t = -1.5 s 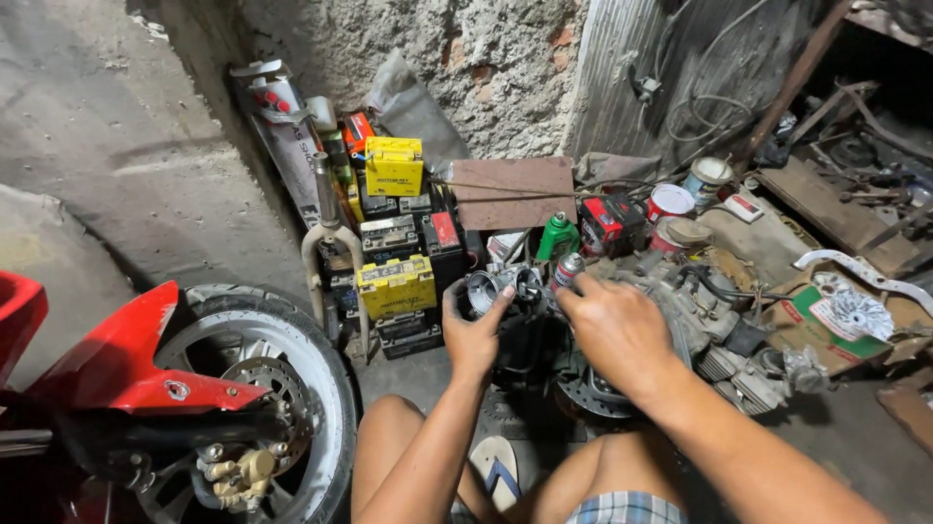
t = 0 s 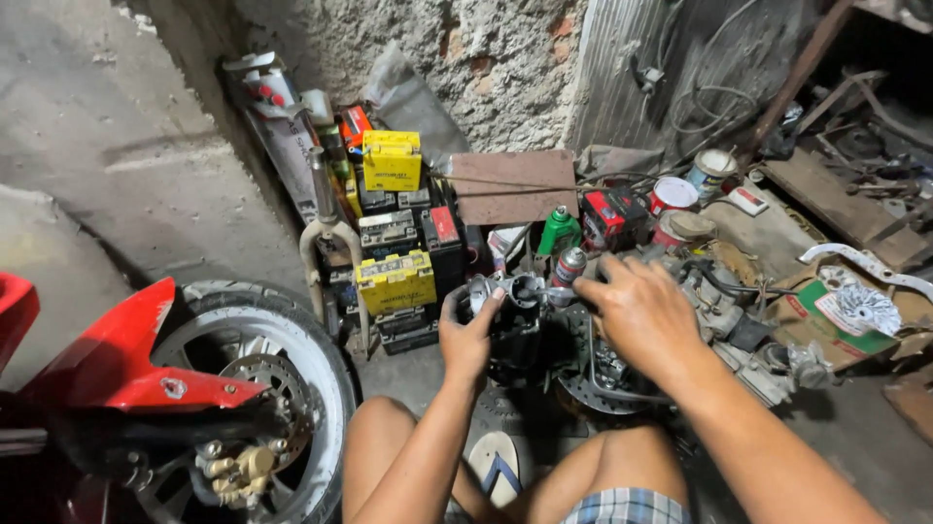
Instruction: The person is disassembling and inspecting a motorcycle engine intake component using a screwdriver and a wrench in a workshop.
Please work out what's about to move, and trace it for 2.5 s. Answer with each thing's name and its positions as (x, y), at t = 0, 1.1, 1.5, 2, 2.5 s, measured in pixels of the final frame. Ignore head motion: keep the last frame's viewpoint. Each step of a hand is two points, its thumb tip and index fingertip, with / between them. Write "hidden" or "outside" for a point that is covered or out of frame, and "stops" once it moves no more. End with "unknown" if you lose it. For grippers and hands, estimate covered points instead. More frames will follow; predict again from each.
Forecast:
metal carburetor: (503, 295) (505, 300) (511, 306) (515, 316) (514, 327)
left hand: (505, 293)/(475, 288) (510, 298)/(479, 287) (522, 309)/(483, 288) (524, 319)/(489, 301) (522, 340)/(486, 309)
right hand: (602, 317)/(583, 290) (591, 303)/(599, 301) (599, 302)/(616, 303) (601, 315)/(621, 313) (597, 309)/(627, 304)

